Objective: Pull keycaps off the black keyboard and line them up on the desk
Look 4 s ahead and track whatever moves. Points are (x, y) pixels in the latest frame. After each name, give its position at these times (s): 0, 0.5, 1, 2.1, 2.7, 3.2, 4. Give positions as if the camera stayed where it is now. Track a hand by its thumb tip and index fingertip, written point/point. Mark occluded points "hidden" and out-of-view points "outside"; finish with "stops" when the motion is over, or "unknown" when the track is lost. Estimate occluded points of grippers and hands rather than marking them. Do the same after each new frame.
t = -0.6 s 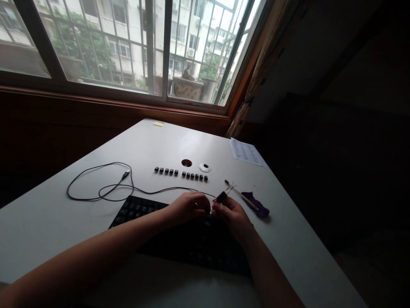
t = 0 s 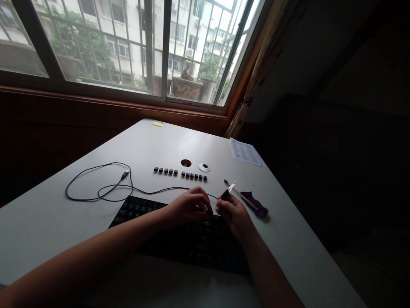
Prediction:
wire keycap puller with black handle: (225, 195) (231, 200) (225, 205) (231, 194) (219, 178) stops
black keycap: (210, 212) (205, 200) (207, 204) (220, 192) (212, 180) stops
left hand: (210, 219)/(211, 212) (206, 203)/(205, 194) (207, 207)/(207, 190) (199, 210)/(201, 211) stops
right hand: (219, 200)/(220, 200) (226, 208)/(227, 200) (211, 205)/(213, 206) (220, 193)/(220, 189) (214, 181)/(212, 179) (211, 181)/(210, 178) (211, 182)/(210, 176)

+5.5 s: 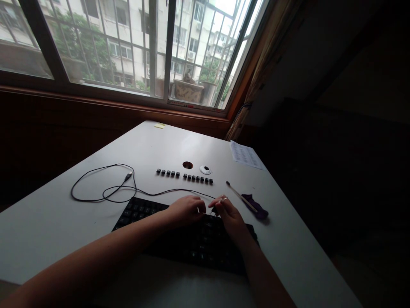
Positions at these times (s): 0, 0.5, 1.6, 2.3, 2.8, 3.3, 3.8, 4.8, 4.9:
wire keycap puller with black handle: (218, 207) (220, 209) (218, 210) (222, 207) (225, 205) (226, 202) stops
left hand: (202, 215)/(204, 214) (208, 219)/(208, 215) (209, 216)/(207, 216) (210, 215)/(212, 213) (209, 216)/(212, 210) (212, 218)/(213, 207) (212, 218)/(212, 211) stops
right hand: (218, 203)/(210, 207) (214, 214)/(213, 212) (217, 214)/(216, 217) (219, 211)/(219, 213) (218, 209)/(219, 209) (221, 207)/(221, 202) (221, 208)/(220, 202) (219, 207)/(219, 196) (219, 208)/(219, 196)

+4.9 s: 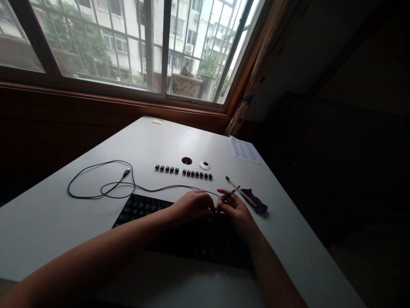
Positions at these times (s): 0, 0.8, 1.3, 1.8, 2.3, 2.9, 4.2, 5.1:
wire keycap puller with black handle: (227, 196) (226, 196) (227, 195) (228, 194) (231, 194) (214, 200) (204, 207) (209, 211)
black keycap: hidden (213, 209) (212, 205) (211, 205) (210, 201) (206, 191) (216, 198) (216, 177)
left hand: (213, 215)/(213, 208) (211, 213)/(214, 208) (212, 209)/(212, 200) (212, 212)/(214, 205) (207, 204)/(211, 200) (206, 194)/(207, 190) (208, 203)/(206, 203) (208, 215)/(210, 213)
right hand: (220, 203)/(219, 191) (221, 202)/(220, 190) (222, 199)/(221, 190) (222, 200)/(221, 190) (225, 199)/(225, 189) (216, 207)/(212, 196) (218, 202)/(217, 200) (217, 178)/(216, 177)

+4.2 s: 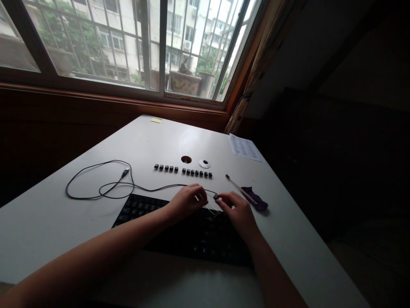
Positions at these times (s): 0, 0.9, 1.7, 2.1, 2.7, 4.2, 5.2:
black keycap: (216, 197) (216, 176) (216, 175) (217, 175) (215, 175) (215, 176) hidden
left hand: (208, 202)/(206, 202) (208, 214)/(211, 212) stops
right hand: (218, 201)/(217, 198) (217, 177)/(216, 176) (218, 178)/(215, 176) (219, 177)/(216, 176) (218, 178)/(213, 177) (216, 177)/(213, 172) (190, 174)/(189, 171)

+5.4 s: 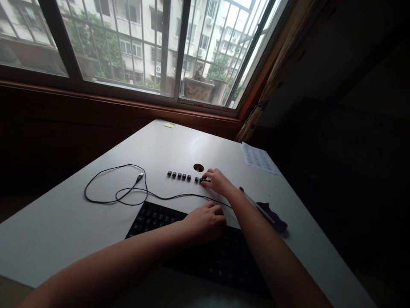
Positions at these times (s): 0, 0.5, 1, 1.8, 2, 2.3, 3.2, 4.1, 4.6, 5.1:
right hand: (202, 183)/(202, 180) (202, 183)/(202, 179) (206, 184)/(205, 181) (210, 185)/(209, 182) (209, 184)/(208, 182) (210, 186)/(209, 179) (215, 187)/(213, 181) (219, 187)/(216, 183) (223, 189)/(221, 184) (223, 188)/(220, 183)

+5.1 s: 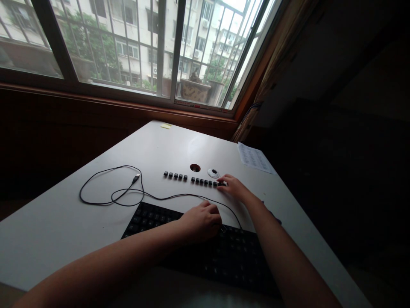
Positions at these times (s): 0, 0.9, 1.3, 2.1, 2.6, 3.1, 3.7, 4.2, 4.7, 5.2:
wire keycap puller with black handle: hidden hidden hidden (213, 212) (225, 204) (234, 216) (231, 225) stops
left hand: (219, 228)/(220, 226) (219, 228)/(220, 226) (220, 228)/(220, 227) (206, 219)/(209, 216) (200, 220)/(202, 219) (202, 221)/(204, 222) (209, 227)/(209, 226) (208, 228)/(212, 225) (220, 230)/(219, 227) (220, 228)/(221, 228)
right hand: (219, 187)/(216, 182) (224, 188)/(221, 185) (225, 187)/(222, 182) (211, 214)/(215, 215) (222, 204)/(225, 209) (229, 220)/(232, 221) (228, 229)/(226, 229) (228, 225)/(227, 227) stops

